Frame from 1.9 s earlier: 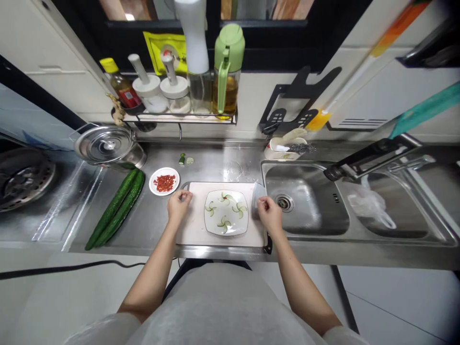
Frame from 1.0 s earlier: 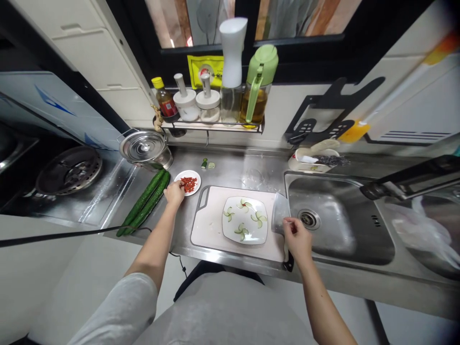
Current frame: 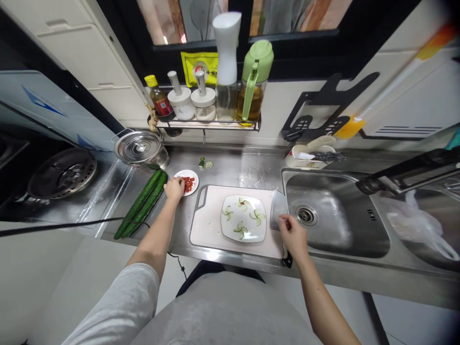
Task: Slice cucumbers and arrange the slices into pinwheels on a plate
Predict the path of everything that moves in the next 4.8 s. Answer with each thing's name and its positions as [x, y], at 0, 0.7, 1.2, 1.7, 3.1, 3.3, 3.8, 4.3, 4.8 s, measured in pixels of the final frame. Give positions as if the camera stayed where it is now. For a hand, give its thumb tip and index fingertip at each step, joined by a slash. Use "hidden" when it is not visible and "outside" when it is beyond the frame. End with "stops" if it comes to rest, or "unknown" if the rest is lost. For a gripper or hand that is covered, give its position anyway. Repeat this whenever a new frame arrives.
left hand: [184, 180]/[183, 181] [183, 181]/[185, 185] [184, 187]/[183, 186] [187, 186]/[187, 187] [251, 225]/[250, 225] [250, 217]/[251, 217] stops
right hand: [280, 218]/[279, 218] [277, 220]/[276, 219] [277, 222]/[276, 222] [276, 221]/[275, 221] [262, 225]/[260, 226] [263, 219]/[261, 220] [259, 217]/[258, 218] [260, 218]/[259, 217] [263, 216]/[261, 216]

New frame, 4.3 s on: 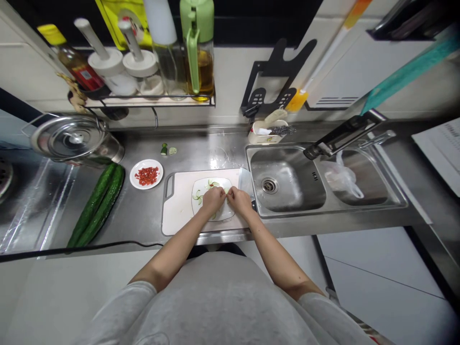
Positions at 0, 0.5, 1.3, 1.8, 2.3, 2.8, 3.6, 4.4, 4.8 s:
left hand: [224, 194]/[224, 196] [223, 194]/[222, 195] [187, 198]/[186, 199] [149, 185]/[149, 185] [148, 181]/[148, 178] [154, 179]/[155, 179] [151, 176]/[152, 178] [207, 221]/[204, 226] [210, 226]/[209, 230]
right hand: [229, 194]/[229, 194] [231, 192]/[230, 192] [249, 191]/[247, 189] [245, 191]/[245, 188] [243, 193]/[244, 190] [242, 193]/[243, 191] [242, 194]/[242, 192] [207, 223]/[206, 226] [211, 228]/[210, 229]

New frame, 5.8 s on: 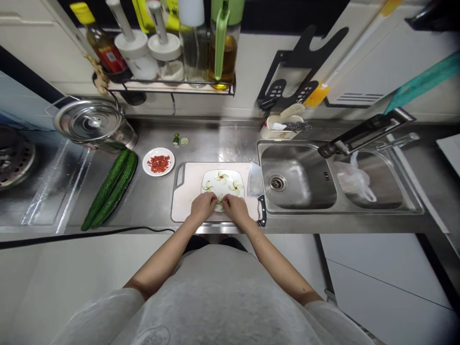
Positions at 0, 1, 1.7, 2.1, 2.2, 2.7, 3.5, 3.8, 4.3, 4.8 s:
left hand: [216, 199]/[216, 200] [219, 199]/[217, 201] [219, 200]/[218, 201] [207, 191]/[207, 193] [204, 190]/[204, 191] [180, 179]/[181, 180] [156, 160]/[156, 160] [160, 159]/[160, 160] [161, 159]/[161, 160] [166, 155]/[165, 160]
right hand: [224, 200]/[224, 202] [224, 200]/[224, 201] [225, 199]/[224, 200] [241, 190]/[239, 191] [246, 189]/[245, 190] [253, 188]/[252, 188] stops

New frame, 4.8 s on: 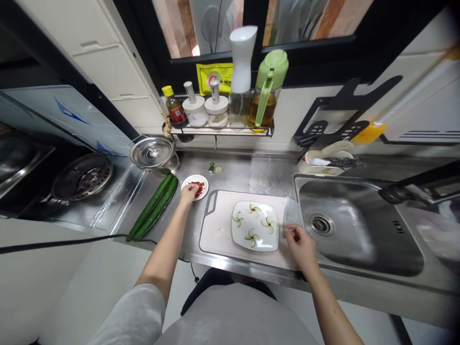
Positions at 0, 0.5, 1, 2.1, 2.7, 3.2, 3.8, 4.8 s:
small red chili piece: hidden hidden [245, 244] [240, 221] hidden hidden hidden [239, 221]
left hand: [201, 183]/[200, 187] [233, 219]/[232, 221] [244, 244]/[245, 248] [230, 218]/[229, 216] [233, 218]/[231, 215] [235, 219]/[233, 216] [236, 219]/[233, 216] [225, 224]/[224, 218]
right hand: [285, 229]/[285, 229] [261, 233]/[258, 231] [248, 247]/[247, 248] [243, 220]/[242, 223] [241, 219]/[240, 221] [240, 219]/[241, 221] [242, 219]/[242, 219] [285, 237]/[284, 234]

